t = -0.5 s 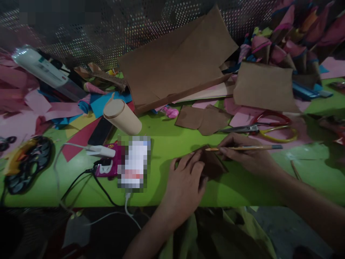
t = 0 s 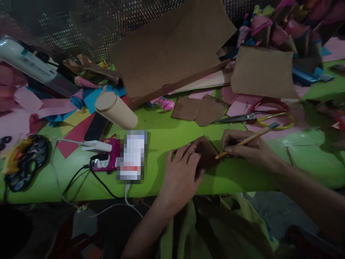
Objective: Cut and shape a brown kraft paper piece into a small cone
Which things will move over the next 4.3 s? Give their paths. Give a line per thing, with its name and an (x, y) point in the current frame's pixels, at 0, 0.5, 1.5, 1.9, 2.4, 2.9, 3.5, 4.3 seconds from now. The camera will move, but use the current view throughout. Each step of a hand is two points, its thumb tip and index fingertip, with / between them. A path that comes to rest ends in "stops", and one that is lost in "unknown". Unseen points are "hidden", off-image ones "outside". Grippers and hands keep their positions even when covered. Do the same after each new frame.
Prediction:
wooden pencil with gray end: (247, 140) (252, 137) (237, 139) (242, 142) (249, 137) (227, 137) (228, 138) (238, 143)
left hand: (200, 166)/(200, 158) (200, 169)/(200, 157) (201, 171)/(200, 158) (201, 170)/(200, 157) (200, 170)/(200, 157) (198, 173)/(197, 158) stops
right hand: (224, 149)/(229, 153) (226, 144)/(229, 145) (211, 142)/(218, 145) (219, 151)/(226, 153) (220, 139)/(223, 139) (206, 138)/(211, 139) (203, 140)/(210, 140) (213, 151)/(219, 154)

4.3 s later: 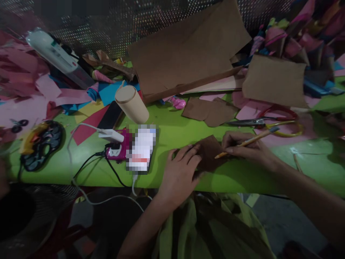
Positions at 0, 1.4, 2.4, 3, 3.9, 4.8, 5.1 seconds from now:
wooden pencil with gray end: (247, 142) (237, 139) (245, 142) (233, 141) (242, 151) (229, 139) (231, 141)
right hand: (221, 149)/(226, 153) (212, 141)/(218, 143) (219, 147)/(224, 150) (208, 142)/(213, 143) (219, 161)/(226, 163) (205, 141)/(210, 141) (205, 144)/(214, 146)

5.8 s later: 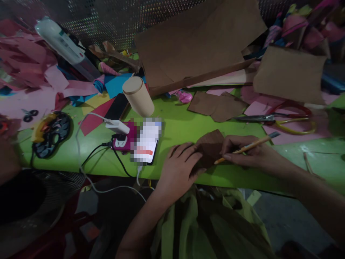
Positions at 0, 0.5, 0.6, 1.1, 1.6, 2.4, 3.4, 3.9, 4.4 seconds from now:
wooden pencil with gray end: (246, 148) (241, 134) (240, 135) (234, 137) (238, 142) (234, 137) (236, 145) (241, 152) (242, 143)
right hand: (219, 155)/(227, 160) (216, 137)/(222, 141) (213, 137)/(219, 139) (209, 138)/(212, 140) (212, 148)/(218, 152) (209, 141)/(216, 142) (211, 151)/(216, 155) (215, 161)/(221, 165) (214, 143)/(219, 144)

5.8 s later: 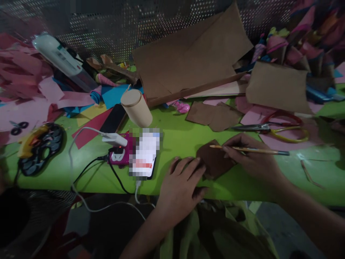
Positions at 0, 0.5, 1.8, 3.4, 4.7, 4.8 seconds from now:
wooden pencil with gray end: (249, 150) (258, 147) (238, 164) (287, 171) (257, 165) (263, 163)
left hand: (208, 188)/(206, 167) (207, 189)/(207, 170) (209, 193)/(205, 174) (207, 192)/(210, 174) (209, 196)/(210, 176) (209, 195)/(210, 177)
right hand: (222, 147)/(226, 149) (230, 142)/(233, 145) (211, 162)/(214, 166) (246, 152)/(252, 154) (226, 156)/(230, 160) (231, 153)/(236, 157)

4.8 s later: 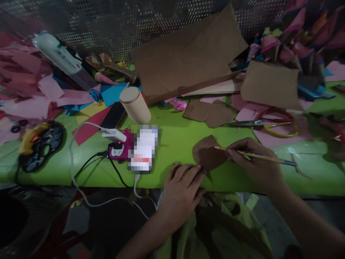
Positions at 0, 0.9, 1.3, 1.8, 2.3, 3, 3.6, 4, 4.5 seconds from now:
wooden pencil with gray end: (254, 155) (237, 166) (239, 167) (271, 157) (245, 168) (244, 170) (288, 167) (247, 171) (246, 174)
right hand: (225, 147)/(230, 151) (209, 163)/(212, 166) (210, 162)/(214, 165) (240, 147)/(246, 151) (216, 165)/(218, 168) (215, 165)/(217, 169) (247, 153)/(253, 155) (217, 167)/(220, 171) (217, 169)/(220, 173)

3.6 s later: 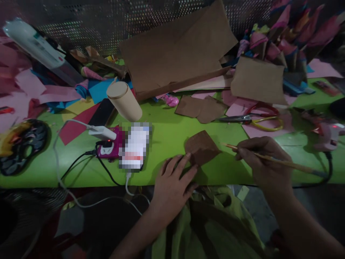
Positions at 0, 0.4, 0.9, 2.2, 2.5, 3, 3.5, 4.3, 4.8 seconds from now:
wooden pencil with gray end: (272, 159) (235, 164) (235, 167) (238, 171) (249, 167) (272, 162) (231, 108) hidden hidden
small brown kraft paper piece: (202, 148) (202, 148) (202, 148) (202, 148) (202, 148) (202, 148) (197, 138) (203, 121) (201, 128)
left hand: (195, 182)/(197, 166) (200, 187)/(197, 169) (199, 188)/(198, 169) (201, 194)/(201, 171) (201, 192)/(200, 172) (200, 191)/(201, 169) (186, 166)/(193, 158) (210, 136)/(198, 125) (205, 133)/(197, 125)
right hand: (235, 147)/(242, 149) (207, 162)/(211, 165) (207, 164)/(211, 168) (209, 169)/(211, 172) (219, 161)/(222, 164) (237, 150)/(241, 151) (236, 106)/(226, 95) (215, 138)/(212, 135) (224, 133)/(221, 139)

